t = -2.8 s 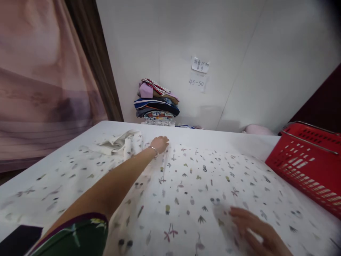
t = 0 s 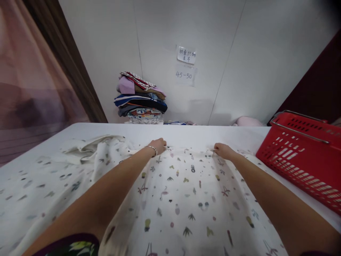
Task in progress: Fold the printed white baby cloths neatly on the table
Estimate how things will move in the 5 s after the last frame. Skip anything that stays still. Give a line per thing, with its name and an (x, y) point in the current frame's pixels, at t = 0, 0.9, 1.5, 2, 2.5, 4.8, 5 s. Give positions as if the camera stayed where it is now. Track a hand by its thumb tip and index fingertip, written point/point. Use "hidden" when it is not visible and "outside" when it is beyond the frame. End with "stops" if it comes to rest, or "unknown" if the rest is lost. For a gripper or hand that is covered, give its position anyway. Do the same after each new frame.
printed white baby cloth: (163, 196) (163, 196) (161, 194) (159, 197) (171, 196) (169, 191) (170, 191)
left hand: (165, 147)/(165, 147) (160, 139)/(159, 140) (165, 140)/(165, 141) unknown
right hand: (215, 150)/(215, 150) (227, 143)/(225, 144) (217, 142)/(217, 144) (212, 147)/(215, 148) (231, 147)/(232, 152) (255, 153)/(256, 155) (250, 149)/(252, 153)

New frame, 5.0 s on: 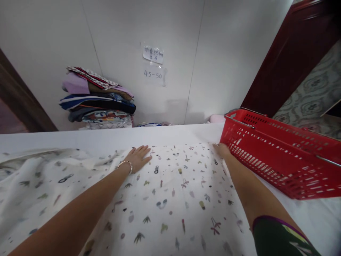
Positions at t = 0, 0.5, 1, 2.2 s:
printed white baby cloth: (133, 203) (132, 197) (134, 195) (130, 214)
right hand: (213, 145)/(216, 148) (211, 138)/(213, 135) (216, 139)/(214, 135) (207, 159)/(210, 153)

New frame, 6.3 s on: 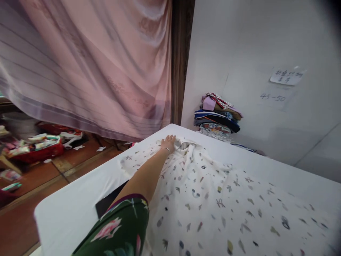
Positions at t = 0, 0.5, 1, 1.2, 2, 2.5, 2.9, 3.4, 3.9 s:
printed white baby cloth: (213, 203) (217, 204) (253, 251) outside (263, 243) (266, 255) outside outside outside
left hand: (172, 147)/(176, 138) (179, 139)/(180, 137) (185, 199)/(188, 195) (185, 200)/(188, 193) (185, 190)/(192, 185) (164, 195)/(173, 192) (167, 180)/(166, 180) (182, 225)/(183, 221) (188, 235)/(188, 223)

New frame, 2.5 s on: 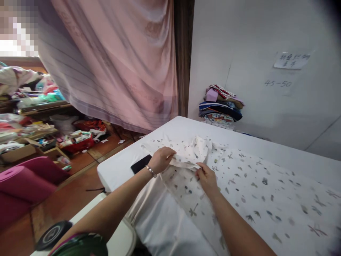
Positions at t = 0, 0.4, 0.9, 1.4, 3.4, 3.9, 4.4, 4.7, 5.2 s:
printed white baby cloth: (237, 188) (237, 190) (237, 194) (238, 195) (198, 164) (190, 156) (189, 157) (190, 156) (185, 155)
left hand: (172, 157)/(178, 156) (173, 147)/(173, 148) (183, 167)/(184, 168) (186, 173)/(187, 170) unknown
right hand: (199, 169)/(195, 165) (191, 178)/(184, 174) (191, 173)/(188, 171) (191, 173)/(189, 171) (216, 128)/(218, 130) (217, 126)/(220, 128) (210, 133)/(215, 135) (212, 134)/(216, 137) (205, 135)/(204, 134)

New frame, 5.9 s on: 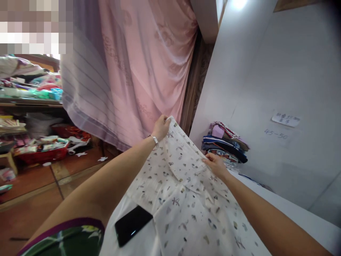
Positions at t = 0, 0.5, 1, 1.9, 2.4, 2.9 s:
printed white baby cloth: (192, 206) (195, 210) (206, 232) (231, 255) outside outside
left hand: (170, 119)/(169, 121) (177, 120)/(176, 122) (197, 137)/(195, 137) (140, 211)/(138, 205) (156, 250)/(157, 240) (143, 238)/(147, 237)
right hand: (204, 159)/(205, 161) (205, 161)/(207, 162) (197, 139)/(196, 139) (232, 148)/(232, 146) (253, 178)/(252, 172) (256, 190)/(258, 193)

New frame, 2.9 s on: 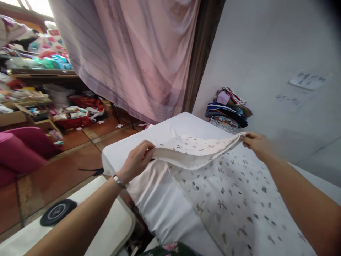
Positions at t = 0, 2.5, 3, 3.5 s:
printed white baby cloth: (226, 188) hidden (266, 210) (294, 233)

